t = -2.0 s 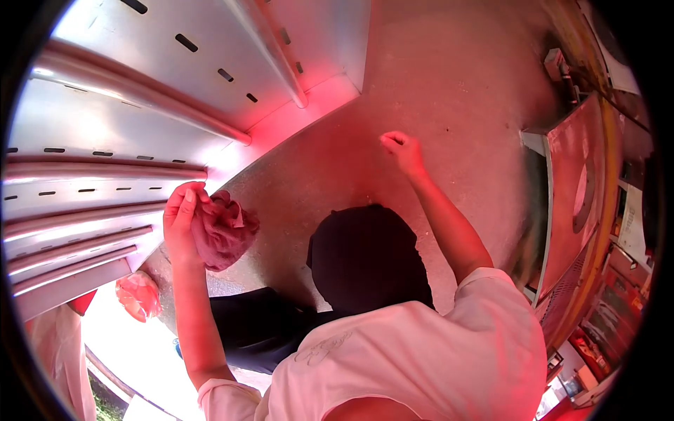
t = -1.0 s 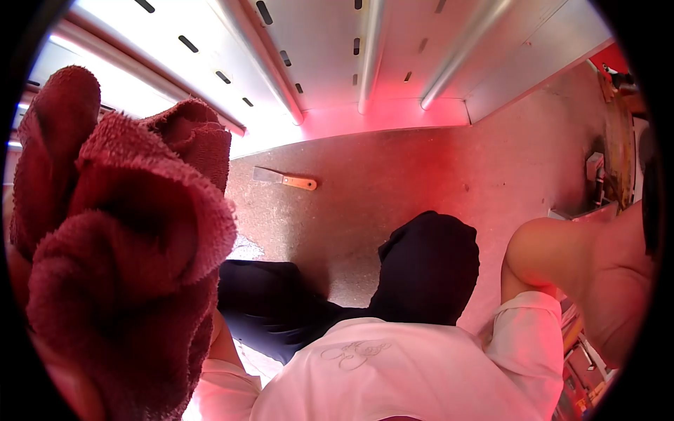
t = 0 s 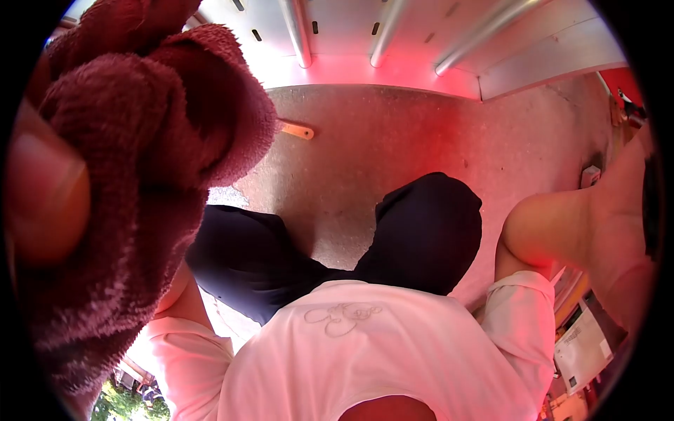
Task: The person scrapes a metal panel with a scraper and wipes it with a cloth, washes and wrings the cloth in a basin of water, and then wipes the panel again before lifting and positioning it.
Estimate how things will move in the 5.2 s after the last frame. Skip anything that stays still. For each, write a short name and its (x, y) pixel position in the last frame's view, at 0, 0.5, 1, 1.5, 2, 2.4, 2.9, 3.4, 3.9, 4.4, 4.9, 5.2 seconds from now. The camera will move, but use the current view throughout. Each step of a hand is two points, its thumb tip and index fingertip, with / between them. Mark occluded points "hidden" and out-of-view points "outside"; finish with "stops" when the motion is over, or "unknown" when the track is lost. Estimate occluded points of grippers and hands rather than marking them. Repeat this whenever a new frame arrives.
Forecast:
maroon cloth: (142, 174) (131, 215) (123, 230) (236, 157) (259, 129) (144, 161) (187, 221) (325, 273) (456, 411) hidden hidden hidden
scraper with wooden handle: (291, 127) (291, 127) (291, 127) (291, 127) (291, 127) (314, 135) (344, 146) (453, 216) (458, 216) (458, 216) hidden hidden
left hand: (116, 236)/(114, 35) (119, 265)/(98, 103) (113, 273)/(95, 160) (163, 26)/outside (204, 90)/(262, 62) (110, 130)/(122, 110) (184, 189)/(204, 189) (319, 246)/(329, 236) (419, 413)/(435, 387) unknown

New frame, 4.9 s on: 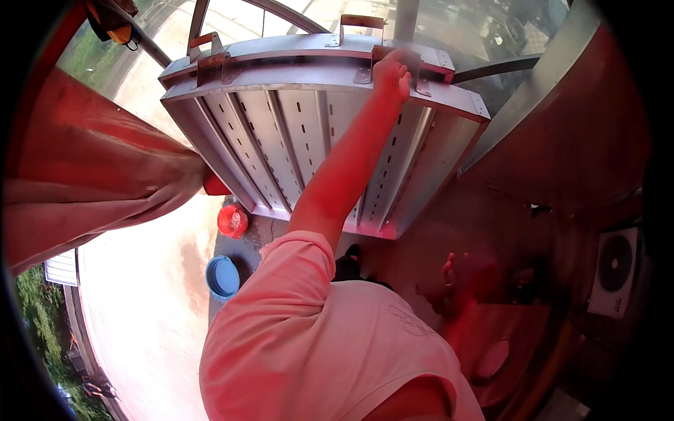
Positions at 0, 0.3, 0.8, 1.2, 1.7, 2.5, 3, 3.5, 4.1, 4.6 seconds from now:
maroon cloth: (474, 282) (464, 290) (443, 279) (424, 269) (399, 256) (317, 144) (242, 137) (297, 102) (355, 70) (359, 65)
slotted metal panel with handles: (311, 142) (312, 140) (314, 153) (304, 207) (277, 230) (281, 205) (288, 223) (291, 197) (291, 149) (323, 108)
left hand: (398, 52)/(396, 54) (393, 45)/(399, 51) (379, 38)/(391, 46) (297, 89)/(306, 88) (206, 147)/(209, 156) (245, 176)/(240, 186) (269, 169)/(260, 178) (262, 150)/(252, 142) (237, 58)/(241, 45) (270, 39)/(269, 35)
right hand: (473, 270)/(463, 255) (474, 274)/(466, 269) (489, 178)/(492, 188) (444, 179)/(435, 190) (398, 245)/(391, 249) (293, 125)/(292, 134) (226, 123)/(227, 130) (285, 87)/(283, 95) (346, 72)/(347, 70) (355, 61)/(357, 61)

